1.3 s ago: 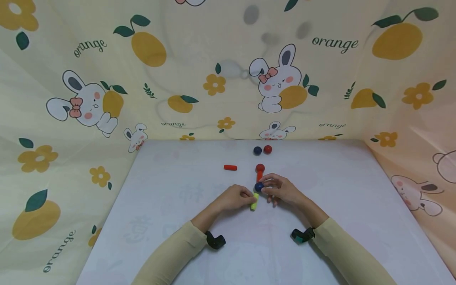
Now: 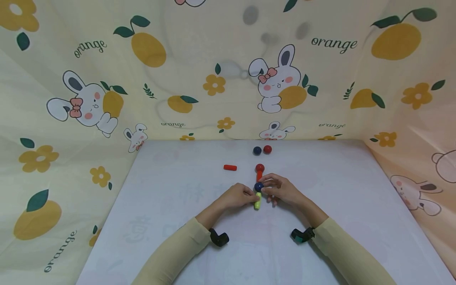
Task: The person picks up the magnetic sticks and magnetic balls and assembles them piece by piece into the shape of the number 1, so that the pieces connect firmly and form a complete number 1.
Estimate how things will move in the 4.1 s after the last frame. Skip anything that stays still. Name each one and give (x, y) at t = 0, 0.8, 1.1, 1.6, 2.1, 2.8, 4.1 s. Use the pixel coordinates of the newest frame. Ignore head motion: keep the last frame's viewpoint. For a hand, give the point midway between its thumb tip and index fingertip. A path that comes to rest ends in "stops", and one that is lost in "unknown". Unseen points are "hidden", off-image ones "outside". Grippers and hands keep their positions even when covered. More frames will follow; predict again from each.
left hand: (261, 199) (262, 198) (261, 198) (261, 198) (261, 197) (257, 193) (255, 161)

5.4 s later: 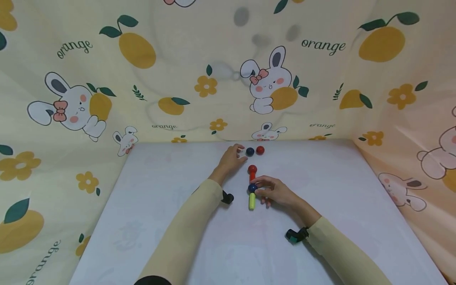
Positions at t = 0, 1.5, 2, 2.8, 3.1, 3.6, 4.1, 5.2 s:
blue magnetic ball: (250, 151) (249, 152) (248, 152) (244, 157) (243, 162) (240, 169) (240, 177) (239, 195)
left hand: (249, 153) (253, 152) (251, 152) (248, 157) (247, 162) (244, 169) (244, 177) (244, 196)

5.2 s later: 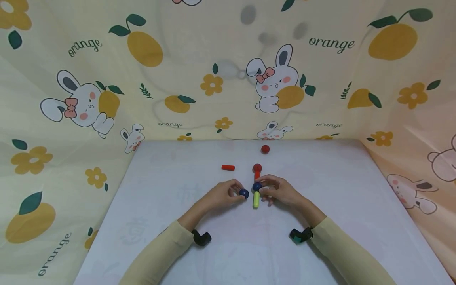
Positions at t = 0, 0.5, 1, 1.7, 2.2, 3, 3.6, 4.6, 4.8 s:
blue magnetic ball: (244, 194) (244, 201) (246, 208) (249, 210) (250, 210) (254, 212) stops
left hand: (248, 195) (249, 201) (251, 209) (254, 210) (254, 211) (257, 213) (258, 212) (257, 211) (252, 203)

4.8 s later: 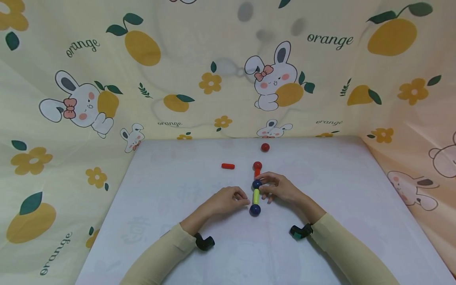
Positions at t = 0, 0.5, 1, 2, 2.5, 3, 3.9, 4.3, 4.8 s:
red magnetic stick: (228, 166) (228, 166) (228, 166) (229, 166) (229, 166) (230, 167) (233, 173) (236, 178) (239, 184)
left hand: (252, 201) (239, 177) (236, 167) (234, 166) (233, 167) (234, 167) (238, 174) (242, 180) (244, 187)

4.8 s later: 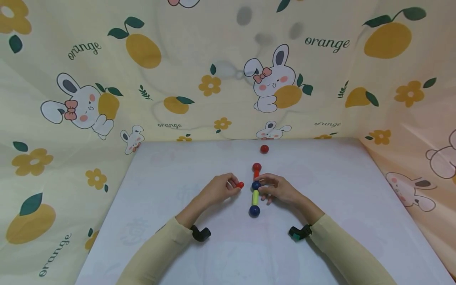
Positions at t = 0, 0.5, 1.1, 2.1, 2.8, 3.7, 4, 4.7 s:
red magnetic stick: (239, 185) (241, 193) (242, 204) (245, 221) (249, 226) stops
left hand: (244, 188) (245, 196) (247, 205) (251, 220) (254, 225) stops

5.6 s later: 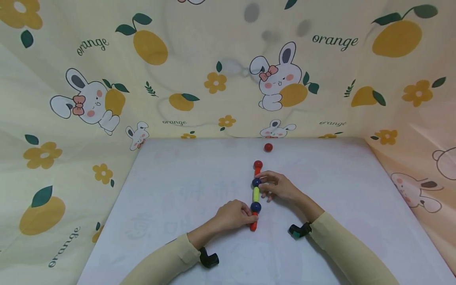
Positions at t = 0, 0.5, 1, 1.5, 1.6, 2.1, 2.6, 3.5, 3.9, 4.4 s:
right hand: (262, 182) (262, 182) (259, 180) (259, 180) (259, 179) (266, 169) (275, 153) (273, 147) stops

